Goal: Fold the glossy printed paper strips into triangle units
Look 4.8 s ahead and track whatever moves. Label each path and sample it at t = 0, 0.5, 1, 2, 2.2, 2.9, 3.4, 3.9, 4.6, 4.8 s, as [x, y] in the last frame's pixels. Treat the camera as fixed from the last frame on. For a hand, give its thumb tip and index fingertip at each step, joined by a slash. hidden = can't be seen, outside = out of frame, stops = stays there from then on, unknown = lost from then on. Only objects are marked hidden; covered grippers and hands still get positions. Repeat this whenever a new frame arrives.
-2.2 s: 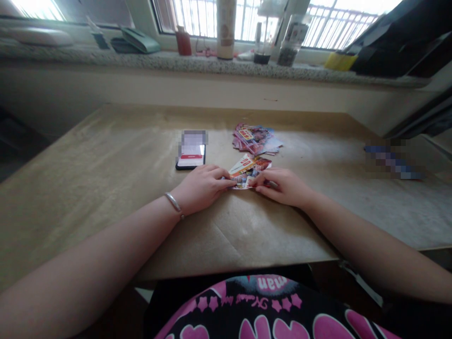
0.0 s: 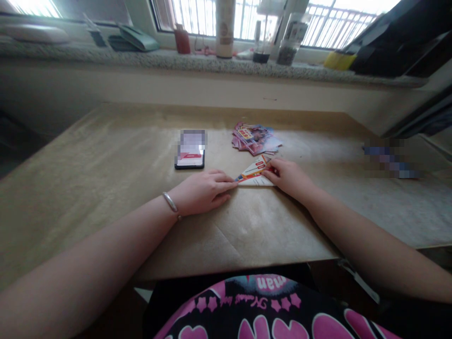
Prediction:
left hand: [230, 196]/[240, 187] [229, 197]/[240, 187] [231, 195]/[239, 189] [231, 192]/[236, 190] [231, 193]/[235, 190] [228, 191]/[236, 190] [228, 190]/[238, 189] [225, 188]/[236, 190] [219, 189]/[232, 192] [217, 188]/[230, 192]
right hand: [263, 172]/[266, 174] [248, 178]/[250, 180] [244, 179]/[247, 180] [243, 179]/[247, 179] [239, 181]/[246, 179] [238, 181]/[243, 183] stops

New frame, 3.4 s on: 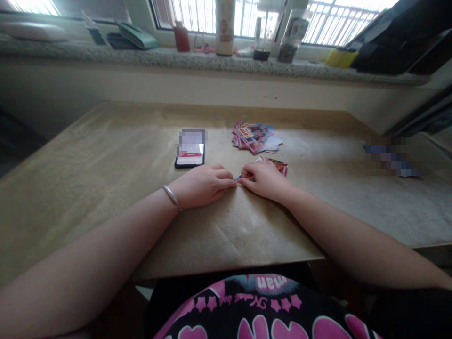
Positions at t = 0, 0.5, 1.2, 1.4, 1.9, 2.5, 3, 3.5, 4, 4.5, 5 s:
glossy printed paper sheet with creases: [256, 171] [256, 172] [256, 172] [255, 172] [255, 172] [255, 170] [254, 170] [249, 169] [249, 169] [245, 167] [244, 167]
left hand: [229, 188]/[238, 188] [225, 187]/[236, 188] [219, 188]/[232, 191] [217, 187]/[230, 191] [219, 185]/[229, 186] [223, 189]/[232, 187] [220, 188]/[232, 187] [222, 188]/[232, 187] stops
right hand: [239, 180]/[243, 181] [239, 180]/[243, 181] [238, 180]/[244, 182] [238, 181]/[244, 182] [237, 180]/[242, 182] [239, 183]/[234, 185] [242, 185]/[236, 186] [248, 184]/[241, 187] [248, 184]/[241, 187] [244, 182]/[236, 186] [251, 182]/[241, 186]

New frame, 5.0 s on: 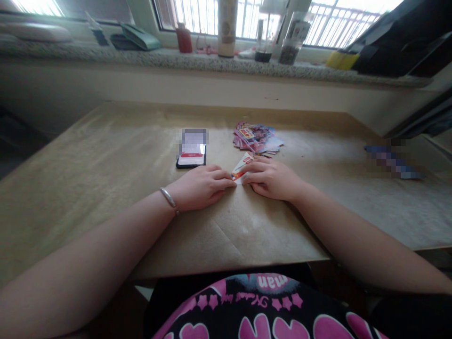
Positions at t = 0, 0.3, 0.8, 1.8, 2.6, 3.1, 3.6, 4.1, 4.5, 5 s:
left hand: [225, 191]/[236, 187] [226, 191]/[237, 187] [227, 193]/[236, 188] [229, 194]/[238, 187] [227, 193]/[234, 193] [226, 192]/[234, 193] [226, 192]/[234, 193] [227, 193]/[236, 192] [223, 191]/[232, 195] [221, 191]/[226, 198]
right hand: [252, 183]/[242, 186] [255, 182]/[246, 186] [257, 181]/[247, 184] [268, 178]/[257, 181] [273, 173]/[257, 176] [278, 170]/[262, 175] [282, 167]/[269, 171] [249, 190]/[236, 190] [250, 188]/[235, 188] [264, 181]/[247, 182]

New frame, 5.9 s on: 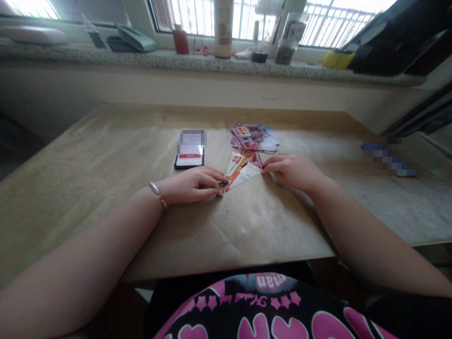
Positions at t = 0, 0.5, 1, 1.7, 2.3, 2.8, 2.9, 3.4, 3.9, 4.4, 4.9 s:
left hand: [217, 191]/[221, 199] [216, 190]/[219, 199] [224, 188]/[231, 192] [228, 195]/[236, 176] [234, 188]/[236, 170] [235, 187]/[246, 171] [234, 186]/[245, 172] [232, 178]/[227, 173] [228, 184]/[236, 173] [234, 188]/[237, 171] [233, 202]/[244, 183]
right hand: [275, 170]/[262, 175] [276, 165]/[271, 168] [250, 174]/[248, 166] [249, 171]/[243, 163] [254, 161]/[252, 166] [256, 167]/[247, 161] [255, 169]/[246, 163] [253, 172]/[246, 173] [260, 169]/[252, 167] [260, 175]/[249, 176] [252, 172]/[249, 174]

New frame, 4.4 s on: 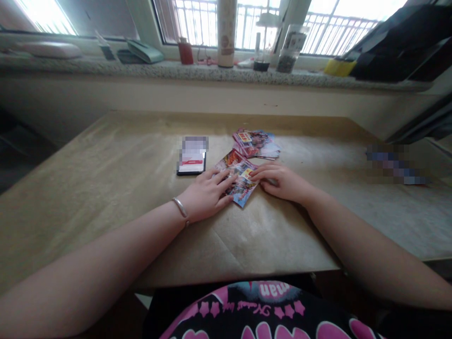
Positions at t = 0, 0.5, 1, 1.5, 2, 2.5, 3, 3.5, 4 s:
left hand: [235, 197]/[238, 178] [234, 210]/[246, 191] stops
right hand: [261, 183]/[250, 184] [254, 180]/[250, 181] [258, 175]/[255, 176] [255, 173]/[255, 173] [256, 170]/[256, 167] [254, 176]/[258, 169] [253, 171]/[262, 161] [253, 171]/[262, 167] [252, 178]/[259, 174]

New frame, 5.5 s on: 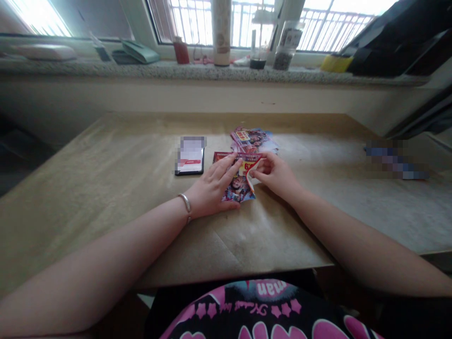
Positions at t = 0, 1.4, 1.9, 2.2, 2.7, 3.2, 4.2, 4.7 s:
glossy printed paper sheet with creases: [238, 176] [241, 169] [238, 170] [237, 170] [239, 166] [240, 163] stops
left hand: [240, 206]/[243, 160] [243, 185]/[241, 147] [243, 178]/[239, 166] [244, 176]/[238, 166] [242, 170]/[242, 166] stops
right hand: [248, 174]/[252, 161] [250, 176]/[249, 163] [252, 176]/[251, 167] [248, 176]/[248, 171] stops

